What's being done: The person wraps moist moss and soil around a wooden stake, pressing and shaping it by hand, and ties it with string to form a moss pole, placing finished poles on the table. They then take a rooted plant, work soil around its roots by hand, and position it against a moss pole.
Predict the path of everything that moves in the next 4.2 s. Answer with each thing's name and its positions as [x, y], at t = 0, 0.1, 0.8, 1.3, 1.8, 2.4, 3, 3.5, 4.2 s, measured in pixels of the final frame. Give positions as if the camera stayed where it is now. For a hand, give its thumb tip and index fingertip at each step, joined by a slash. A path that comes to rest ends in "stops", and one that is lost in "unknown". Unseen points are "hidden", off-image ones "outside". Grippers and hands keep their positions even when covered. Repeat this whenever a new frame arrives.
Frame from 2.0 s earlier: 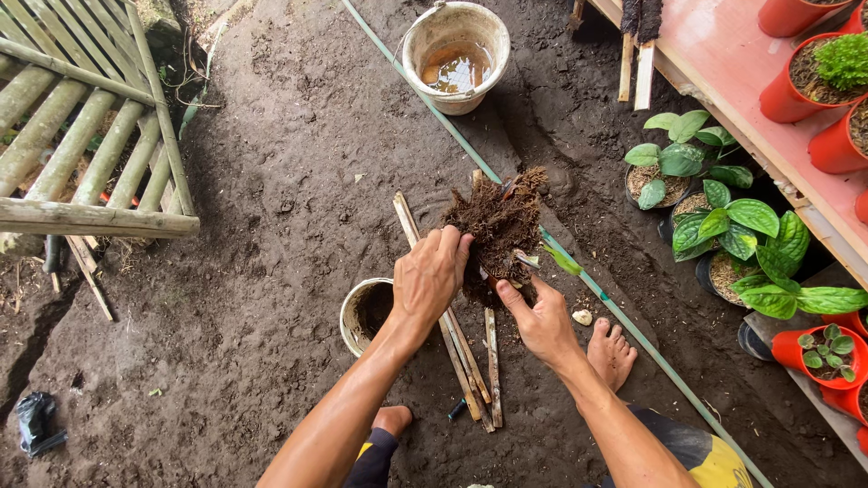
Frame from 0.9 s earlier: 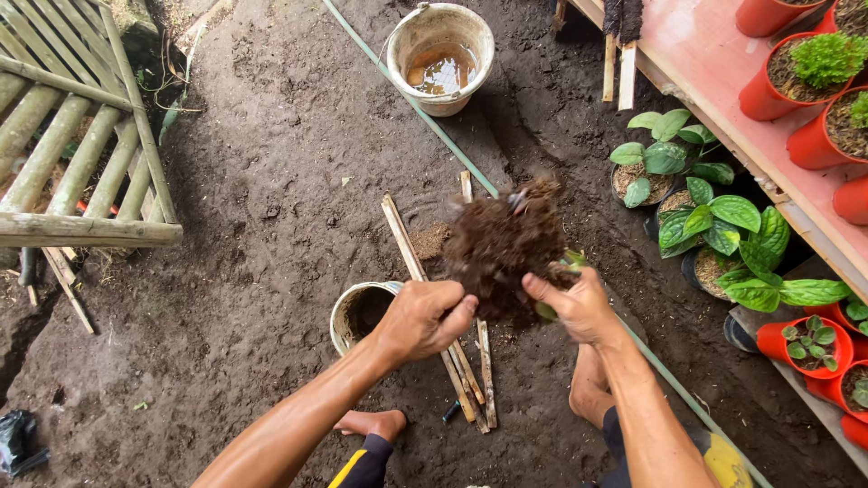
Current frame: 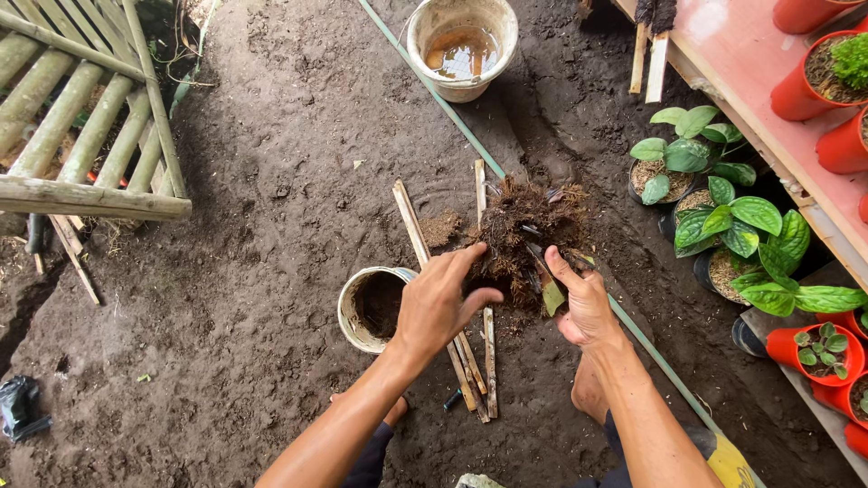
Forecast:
small plant with a brown root ball: [529, 241] [531, 242] [513, 248] [529, 244] [530, 245] [533, 232] [507, 278] [512, 272] [529, 262]
left hand: [501, 300]/[476, 246] [496, 286]/[480, 243] [485, 280]/[487, 265] [512, 287]/[491, 245] [479, 268]/[481, 251] [504, 280]/[470, 290] [473, 293]/[450, 314] [493, 307]/[471, 305] [425, 275]/[432, 272]
right hand: [553, 254]/[550, 262] [555, 254]/[552, 262] [558, 258]/[531, 256] [536, 265]/[530, 259] [536, 264]/[535, 254] [539, 268]/[532, 262] [536, 283]/[530, 271] [533, 286]/[529, 278] [553, 271]/[551, 259]

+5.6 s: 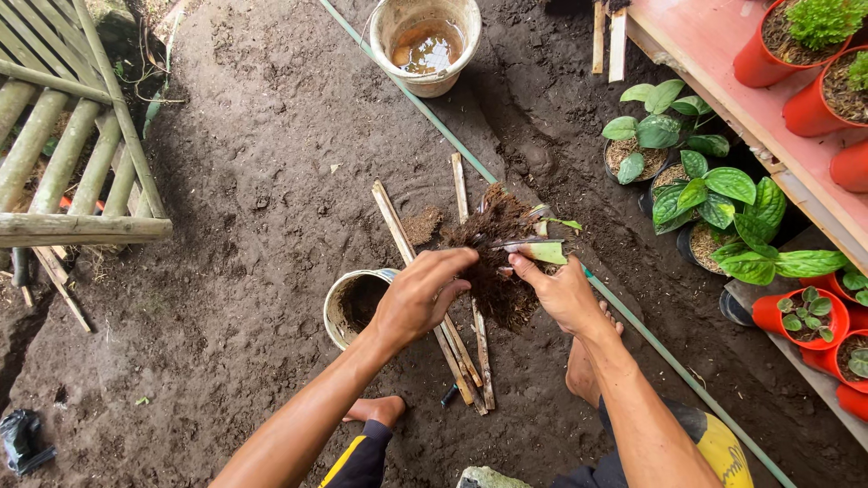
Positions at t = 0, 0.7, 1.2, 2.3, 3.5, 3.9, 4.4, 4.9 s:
small plant with a brown root ball: [499, 251] [506, 248] [503, 256] [499, 251] [518, 226] [498, 246] [523, 228] [525, 220]
left hand: [465, 286]/[470, 261] [444, 285]/[441, 258] [457, 247]/[453, 244] [426, 234]/[419, 256] [494, 227]/[502, 222] [491, 273]/[504, 259] [488, 262]/[492, 247] [488, 253]/[490, 230]
right hand: [514, 261]/[511, 253] [525, 252]/[521, 243] [533, 257]/[519, 242] [533, 258]/[514, 243] [566, 226]/[576, 232] [523, 248]/[517, 257] [538, 250]/[551, 252] [534, 246]/[558, 235]

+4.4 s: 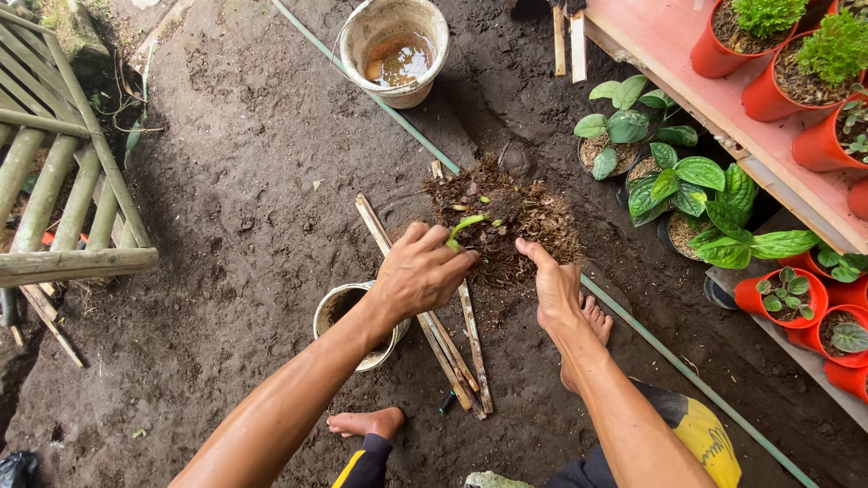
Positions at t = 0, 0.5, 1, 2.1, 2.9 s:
small plant with a brown root ball: [502, 228] [502, 221] [479, 232] [514, 237] [515, 234]
left hand: [468, 264]/[471, 249] [467, 256]/[467, 233] [436, 245]/[453, 237] [430, 249]/[445, 231] [474, 238]/[459, 231]
right hand: [518, 248]/[533, 250] [513, 246]/[538, 233] [512, 243]/[531, 240] [498, 251]/[501, 243] [500, 242]/[559, 241]

